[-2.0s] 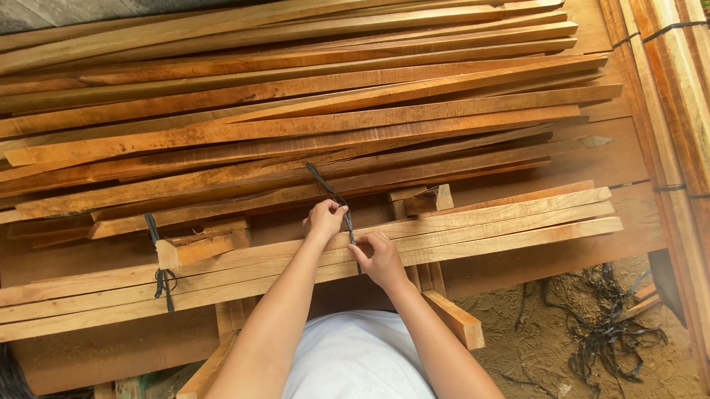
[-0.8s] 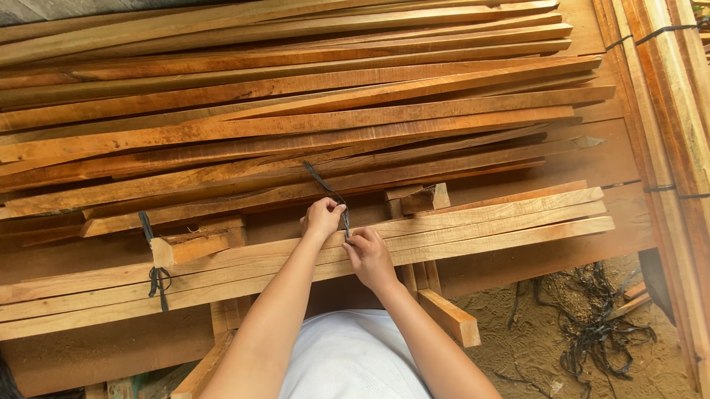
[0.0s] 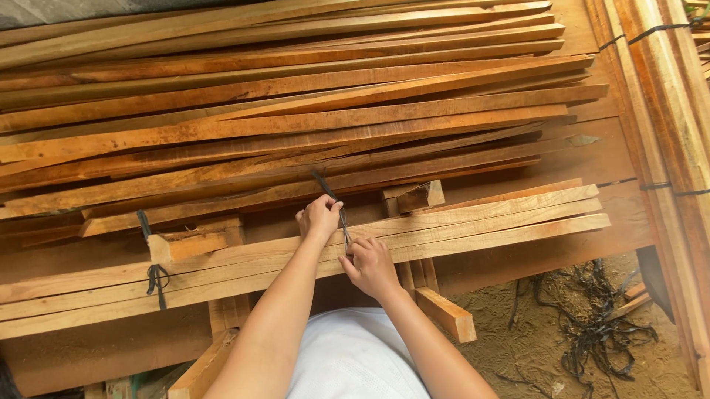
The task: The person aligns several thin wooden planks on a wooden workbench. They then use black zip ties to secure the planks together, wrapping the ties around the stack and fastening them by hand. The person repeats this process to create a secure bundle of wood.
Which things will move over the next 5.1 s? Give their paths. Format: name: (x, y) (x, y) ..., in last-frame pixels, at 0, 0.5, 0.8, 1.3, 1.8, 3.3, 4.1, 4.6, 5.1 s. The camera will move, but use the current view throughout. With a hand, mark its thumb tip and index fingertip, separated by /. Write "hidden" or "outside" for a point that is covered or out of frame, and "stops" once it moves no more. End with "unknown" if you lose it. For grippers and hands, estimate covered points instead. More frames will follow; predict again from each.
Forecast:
bundle of thin wooden planks with black ties: (280, 263) (277, 266) (281, 267) (281, 266) (287, 261) (280, 263) (295, 293) (302, 296) (309, 295)
left hand: (341, 206)/(337, 208) (317, 223)/(310, 218) (314, 253)/(299, 237) (315, 253)/(300, 237) (292, 284)/(292, 236) (288, 280)/(289, 243) (280, 314)/(277, 278) (297, 316)/(296, 288) (306, 314)/(300, 281)
right hand: (340, 258)/(350, 260) (342, 241)/(352, 227) (340, 242)/(352, 231) (332, 286)/(347, 230) (364, 281)/(356, 229) (308, 278)/(315, 233) (330, 309)/(328, 275) (352, 310)/(345, 274) (346, 309)/(344, 272)

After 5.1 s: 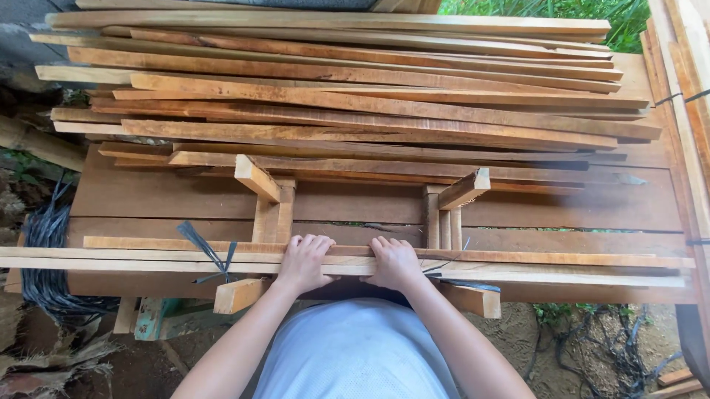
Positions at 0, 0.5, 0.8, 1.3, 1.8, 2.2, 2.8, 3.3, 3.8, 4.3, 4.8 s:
bundle of thin wooden planks with black ties: (336, 262) (333, 262) (333, 261) (332, 258) (325, 262) (310, 264) (325, 259) (329, 258) (327, 257) (324, 268) (328, 229)
left hand: (331, 276)/(333, 244) (334, 277)/(332, 243) (335, 277)/(333, 243) (341, 274)/(342, 285) (273, 232)/(292, 249) (265, 234)/(285, 251) (315, 259)/(323, 282) (379, 243)/(379, 267) (382, 242)/(381, 264) (294, 247)/(299, 268) (309, 229)/(308, 234)
right hand: (369, 279)/(373, 245) (353, 268)/(371, 249) (345, 264)/(368, 253) (345, 253)/(367, 254) (281, 257)/(301, 251) (276, 259)/(292, 262) (351, 212)/(365, 208) (379, 262)/(397, 258) (386, 261)/(392, 252) (386, 265)/(385, 256) (399, 257)/(393, 208)

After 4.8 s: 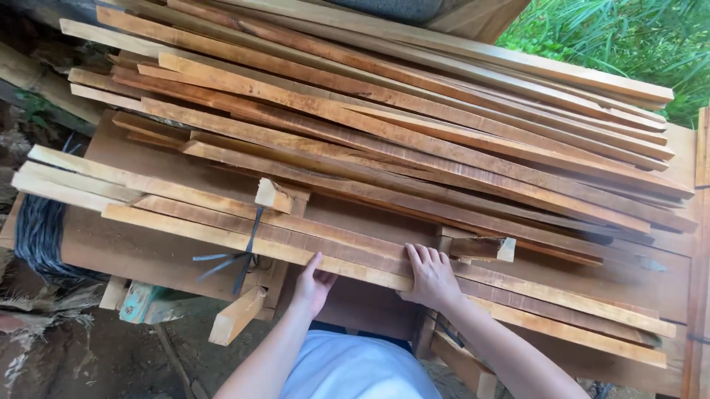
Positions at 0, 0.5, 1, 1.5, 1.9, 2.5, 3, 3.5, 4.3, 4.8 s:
bundle of thin wooden planks with black ties: (338, 253) (343, 258) (345, 255) (347, 256) (345, 256) (347, 256) (338, 273) (330, 288) stops
left hand: (320, 251)/(317, 253) (355, 298)/(350, 284) (341, 274)/(361, 238) (339, 286)/(352, 229) (338, 279)/(350, 235) (340, 281)/(352, 235) (344, 301)/(343, 259) (338, 307)/(342, 271) (337, 307)/(346, 273) (350, 284)/(347, 266)
right hand: (406, 296)/(408, 244) (402, 300)/(406, 245) (403, 298)/(406, 243) (399, 301)/(405, 246) (403, 299)/(406, 247) (380, 283)/(403, 253) (376, 303)/(400, 272) (380, 323)/(396, 286) (387, 287)/(398, 293) (377, 278)/(389, 285)

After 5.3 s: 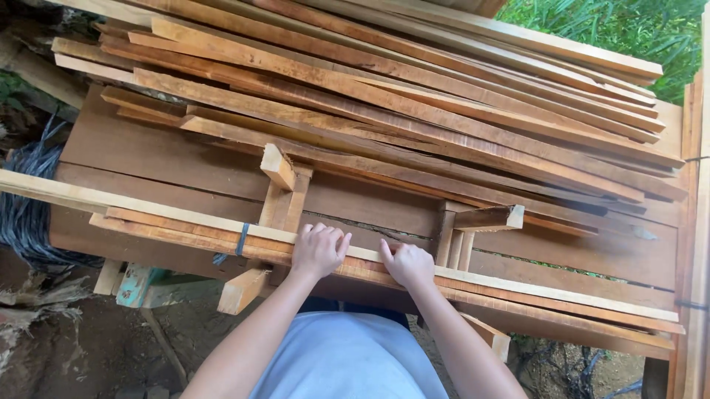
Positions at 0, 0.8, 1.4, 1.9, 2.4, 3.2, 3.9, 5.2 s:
bundle of thin wooden planks with black ties: (336, 260) (332, 256) (338, 237) (355, 241) (414, 271) outside outside (676, 280)
left hand: (346, 238)/(337, 244) (313, 260)/(324, 271) (321, 237)/(326, 239) (329, 254)/(349, 245) (399, 276)/(405, 260) (699, 398)/(648, 380) outside (709, 281)/(654, 263)
right hand: (380, 243)/(388, 259) (374, 243)/(382, 255) (369, 225)/(394, 233) (398, 254)/(442, 233) (475, 298)/(510, 271) outside outside (684, 307)/(676, 308)

